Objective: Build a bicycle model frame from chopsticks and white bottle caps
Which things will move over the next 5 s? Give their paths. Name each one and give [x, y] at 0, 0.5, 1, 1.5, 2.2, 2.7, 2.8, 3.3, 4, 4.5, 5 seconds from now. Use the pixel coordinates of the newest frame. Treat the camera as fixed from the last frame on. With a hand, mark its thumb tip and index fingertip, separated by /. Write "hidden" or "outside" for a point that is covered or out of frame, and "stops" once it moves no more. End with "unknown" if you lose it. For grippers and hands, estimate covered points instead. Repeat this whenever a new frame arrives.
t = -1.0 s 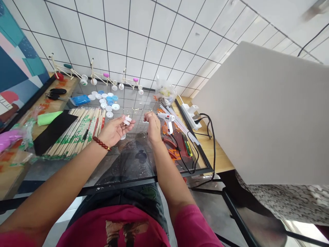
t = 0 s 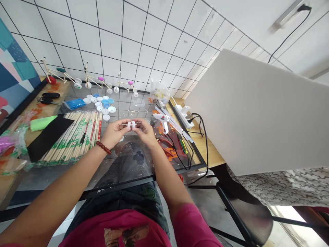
white bottle cap pair on a short axle: [132, 126] [125, 116] [122, 115] [119, 115] [120, 114] [120, 114] [120, 114] [121, 114] [116, 113] stops
white hot glue gun: [162, 119] [163, 117] [162, 117] [146, 120] [140, 123] [140, 123] [141, 122] [139, 122] [133, 116] stops
left hand: [135, 128]/[132, 121] [125, 119]/[123, 114] [121, 118]/[119, 114] [120, 119]/[117, 114] [121, 120]/[117, 113] [120, 119]/[116, 112] [120, 119]/[116, 112] [120, 119]/[116, 113] [117, 116]/[113, 112] [113, 113]/[112, 112] [114, 112]/[111, 110]
right hand: [130, 128]/[131, 122] [164, 119]/[164, 118] [158, 121]/[162, 118] [145, 125]/[145, 121] [138, 129]/[139, 126] [138, 128]/[139, 126] [138, 128]/[139, 125] [137, 126]/[139, 124] [132, 121]/[133, 119] stops

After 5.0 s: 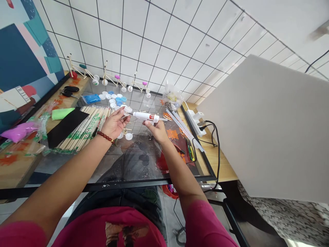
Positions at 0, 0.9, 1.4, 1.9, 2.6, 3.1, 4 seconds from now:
left hand: [126, 110]/[124, 108] [129, 114]/[124, 108] [132, 117]/[125, 109] [133, 118]/[127, 110] [131, 116]/[125, 109] [132, 116]/[125, 109] [129, 112]/[123, 108]

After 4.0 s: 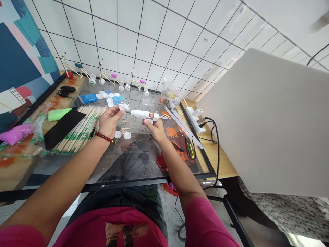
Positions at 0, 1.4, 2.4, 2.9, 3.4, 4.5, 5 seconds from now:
white bottle cap pair on a short axle: [124, 108] [121, 109] [122, 116] [123, 110] stops
left hand: [126, 111]/[120, 107] [119, 110]/[120, 106] [129, 116]/[125, 112] [128, 113]/[122, 108] [129, 116]/[121, 106] [129, 114]/[121, 107] [127, 112]/[119, 111]

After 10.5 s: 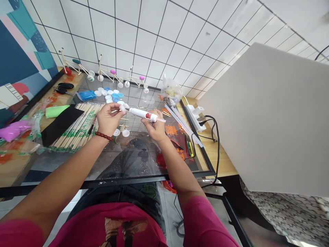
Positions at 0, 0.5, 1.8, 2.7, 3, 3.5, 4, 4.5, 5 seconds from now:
left hand: [126, 113]/[120, 107] [125, 109]/[117, 106] [120, 105]/[120, 106] [117, 107]/[121, 107] [117, 107]/[120, 106] [121, 107]/[118, 106] stops

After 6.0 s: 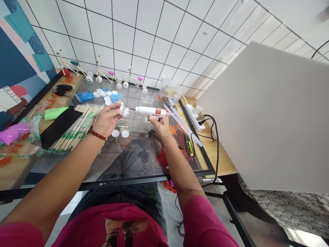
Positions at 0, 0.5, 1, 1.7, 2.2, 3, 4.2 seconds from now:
white bottle cap pair on a short axle: [124, 110] [121, 108] [126, 111] [135, 119] stops
white hot glue gun: [151, 111] [164, 112] stops
left hand: [121, 110]/[119, 105] [118, 108]/[115, 103] [124, 111]/[121, 106] [134, 118]/[131, 115] [137, 122]/[134, 114] [138, 123]/[135, 115] [139, 123]/[137, 117]
right hand: [147, 116]/[148, 114] [160, 115]/[161, 112] unknown

